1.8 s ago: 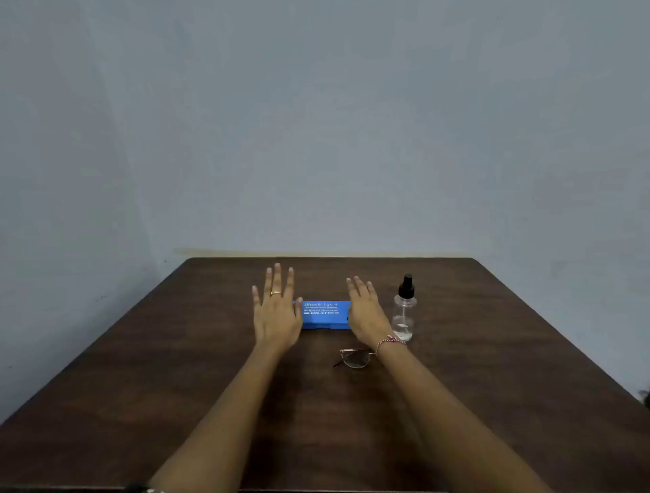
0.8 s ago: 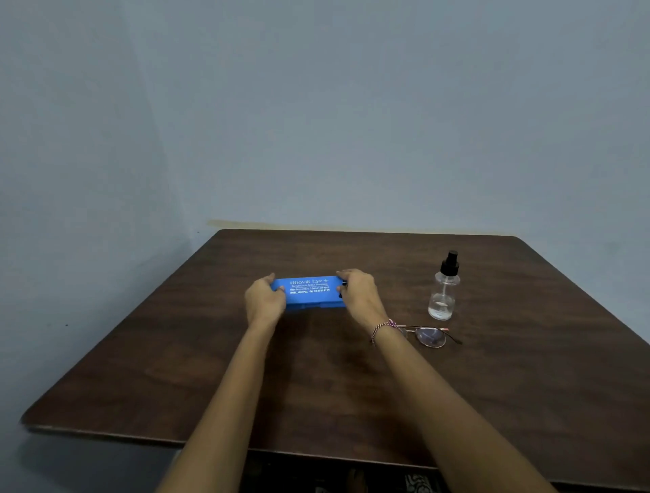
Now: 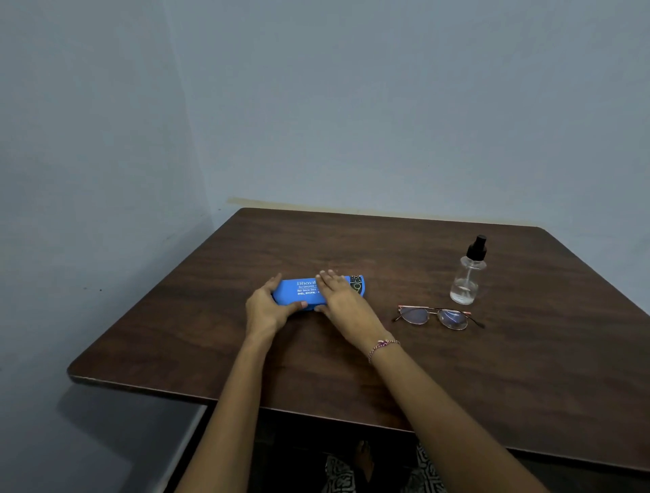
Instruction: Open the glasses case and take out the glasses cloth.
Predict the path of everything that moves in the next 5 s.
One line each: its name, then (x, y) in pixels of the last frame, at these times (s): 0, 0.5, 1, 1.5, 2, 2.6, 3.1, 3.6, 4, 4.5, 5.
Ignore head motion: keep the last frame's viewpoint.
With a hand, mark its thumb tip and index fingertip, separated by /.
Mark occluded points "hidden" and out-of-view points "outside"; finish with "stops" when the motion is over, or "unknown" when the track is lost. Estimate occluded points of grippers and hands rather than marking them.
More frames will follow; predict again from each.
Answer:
yellow glasses cloth: hidden hidden (316, 292) (316, 292) (316, 292) (323, 288) (325, 286) (336, 276) (358, 278) (367, 304) (364, 307)
left hand: (307, 305)/(279, 276) (301, 309)/(282, 273) (300, 313)/(277, 282) (299, 309)/(274, 279) (296, 292)/(272, 276) (288, 291)/(293, 282) (288, 289)/(299, 287) (299, 292)/(303, 290) (339, 286)/(333, 282) (355, 302)/(349, 284) (352, 301)/(343, 280)
right hand: (319, 298)/(319, 267) (329, 294)/(315, 268) (318, 265)/(318, 259) (315, 255)/(314, 252) (336, 271)/(339, 266) (360, 282)/(353, 280) (361, 283)/(356, 290) (357, 271)/(359, 269) (375, 260)/(381, 255) (369, 292)/(363, 274) (370, 299)/(372, 286)

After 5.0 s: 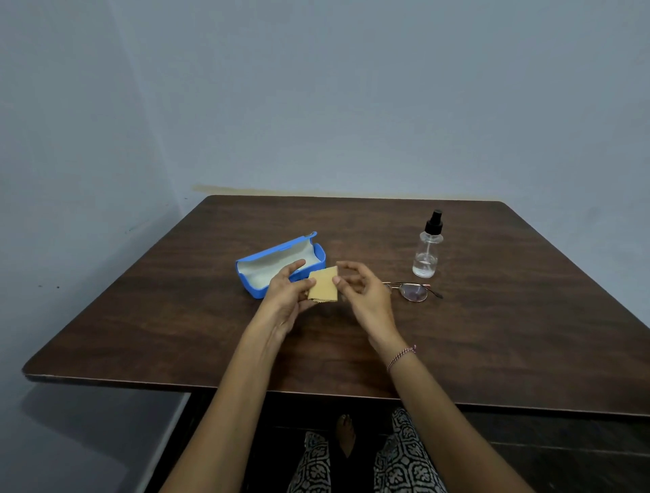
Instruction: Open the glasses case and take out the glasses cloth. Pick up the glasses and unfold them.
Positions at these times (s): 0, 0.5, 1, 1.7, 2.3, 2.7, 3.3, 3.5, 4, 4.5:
yellow glasses cloth: (323, 285) (311, 302) stops
thin metal-framed glasses: (401, 291) (401, 291) (401, 291) (398, 290) (399, 291) (399, 290) (398, 289) (397, 288) (382, 289) (381, 286)
left hand: (316, 280)/(307, 260) (308, 307)/(307, 286) (318, 277)/(318, 270) (369, 275)/(369, 279) (372, 273)/(372, 276) (367, 277)/(370, 275) (362, 275)/(364, 274) (360, 273)/(363, 271) (347, 272)/(346, 272) (343, 274)/(344, 279)
right hand: (332, 277)/(334, 265) (318, 304)/(320, 287) (345, 284)/(345, 273) (428, 285)/(421, 278) (428, 291)/(425, 291) (429, 289)/(424, 286) (433, 287)/(429, 283) (435, 283)/(433, 278) (419, 283)/(417, 273) (416, 277)/(414, 283)

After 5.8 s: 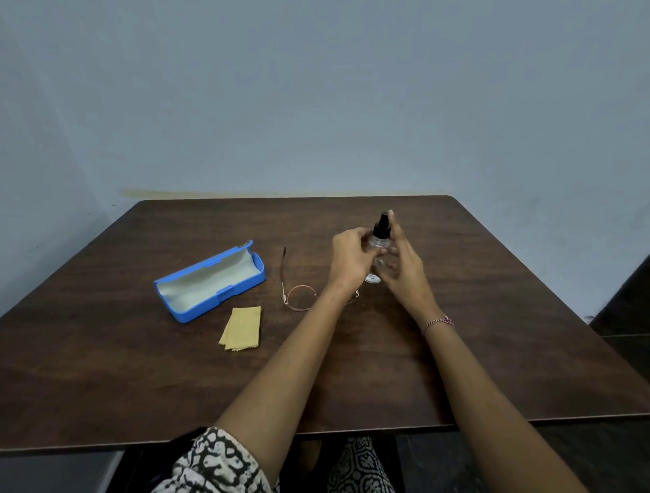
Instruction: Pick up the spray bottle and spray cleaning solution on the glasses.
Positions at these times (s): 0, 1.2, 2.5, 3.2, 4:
thin metal-framed glasses: (317, 296) (323, 296) (334, 297) (341, 289) (340, 242)
clear spray bottle with black nozzle: (378, 249) (402, 250) (404, 260) (407, 260) (378, 266)
left hand: (382, 249)/(377, 236) (279, 286)/(274, 276) (308, 267)/(305, 265) (313, 276)/(312, 273) (317, 242)/(315, 233)
right hand: (375, 261)/(390, 210) (407, 248)/(430, 211) (397, 253)/(405, 214) (397, 252)/(408, 214) (370, 272)/(365, 235)

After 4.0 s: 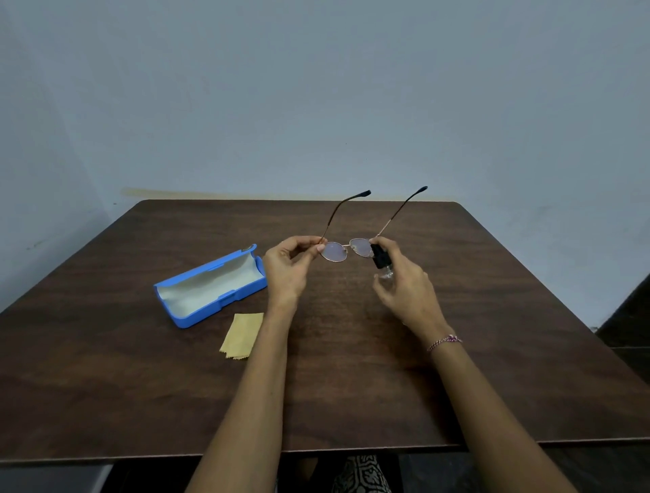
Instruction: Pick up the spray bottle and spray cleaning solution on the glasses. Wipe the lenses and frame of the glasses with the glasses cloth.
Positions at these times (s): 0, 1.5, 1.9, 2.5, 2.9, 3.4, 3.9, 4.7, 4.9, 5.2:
yellow glasses cloth: (242, 335) (242, 335) (242, 335) (242, 335) (242, 335) (242, 335) (242, 335) (239, 343) (256, 324) (319, 280)
thin metal-framed glasses: (347, 248) (349, 249) (350, 245) (353, 254) (352, 261) (346, 255) (286, 239) (269, 240) (287, 239) (311, 242)
clear spray bottle with black nozzle: (386, 273) (390, 272) (406, 270) (424, 270) (421, 265) stops
left hand: (323, 247)/(321, 238) (318, 255)/(314, 254) (321, 257)/(319, 257) (320, 259)/(319, 256) (320, 260)/(319, 257) (312, 254)/(310, 249) (243, 237)/(241, 231) (226, 238)/(223, 231) (245, 235)/(243, 229) (277, 236)/(275, 230)
right hand: (377, 279)/(373, 241) (380, 275)/(378, 236) (395, 270)/(399, 232) (412, 265)/(422, 231) (401, 260)/(439, 221) (392, 260)/(459, 218) (287, 290)/(301, 245) (231, 339)/(240, 324) (251, 313)/(256, 308) (316, 275)/(311, 262)

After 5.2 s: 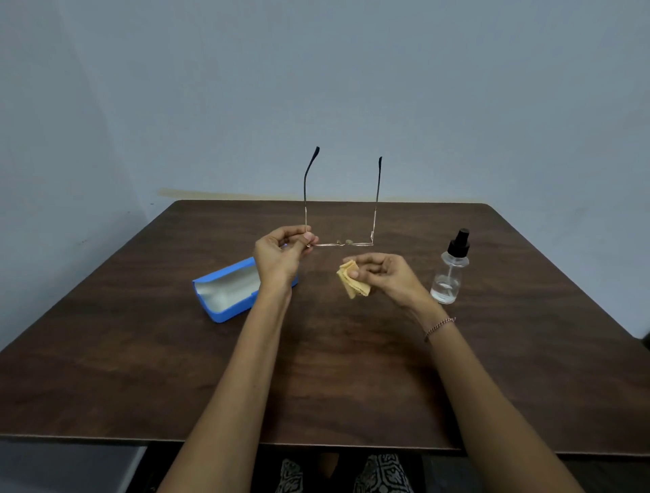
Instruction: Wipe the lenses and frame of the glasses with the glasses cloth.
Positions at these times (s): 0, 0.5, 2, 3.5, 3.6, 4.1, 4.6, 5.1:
yellow glasses cloth: (352, 280) (371, 252) (359, 251) (348, 253) (348, 252) (347, 254) (355, 251) (348, 249)
thin metal-framed glasses: (343, 243) (372, 259) (366, 244) (349, 236) stops
left hand: (310, 236)/(309, 230) (344, 252)/(345, 243) (343, 240)/(353, 234) (337, 242)/(340, 229) (339, 244)/(343, 230) (344, 245)/(347, 231) (349, 252)/(351, 234) (343, 247)/(351, 230)
right hand: (347, 275)/(343, 262) (363, 252)/(364, 241) (359, 255)/(359, 245) (358, 254)/(345, 241) (359, 255)/(345, 239) (356, 256)/(343, 239) (349, 253)/(350, 243) (359, 254)/(347, 238)

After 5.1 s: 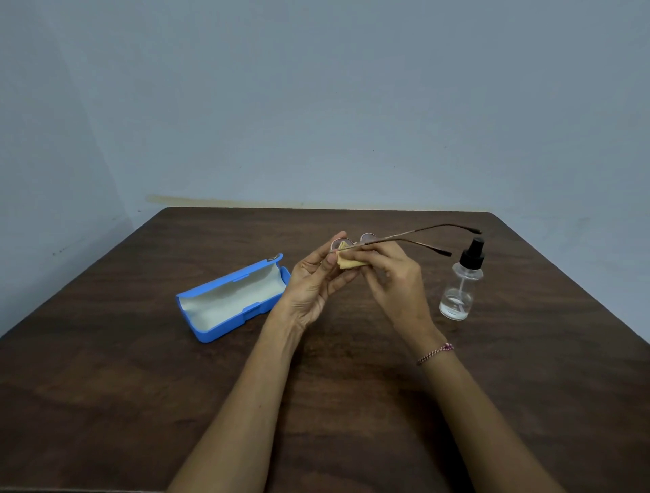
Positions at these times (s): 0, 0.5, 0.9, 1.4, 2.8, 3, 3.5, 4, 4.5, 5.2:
yellow glasses cloth: (349, 258) (354, 250) (357, 253) (364, 251) (354, 259) (356, 251) (352, 250) (352, 252) (335, 257) (347, 256)
thin metal-framed glasses: (355, 244) (360, 257) (363, 261) (364, 247) (350, 241) (357, 241) (354, 243) (355, 247) (339, 239) (349, 239)
left hand: (345, 256)/(352, 238) (353, 262)/(361, 246) (356, 271)/(364, 254) (356, 267)/(361, 241) (344, 259)/(346, 234) (348, 263)/(353, 238) (349, 264)/(352, 240) (350, 259)/(353, 240) (328, 247)/(332, 229) (339, 252)/(342, 232)
right hand: (361, 264)/(348, 246) (367, 260)/(349, 240) (370, 261)/(348, 243) (373, 259)/(362, 234) (353, 262)/(347, 245) (360, 256)/(354, 236) (355, 258)/(350, 235) (354, 260)/(350, 244) (343, 269)/(332, 247) (357, 262)/(347, 242)

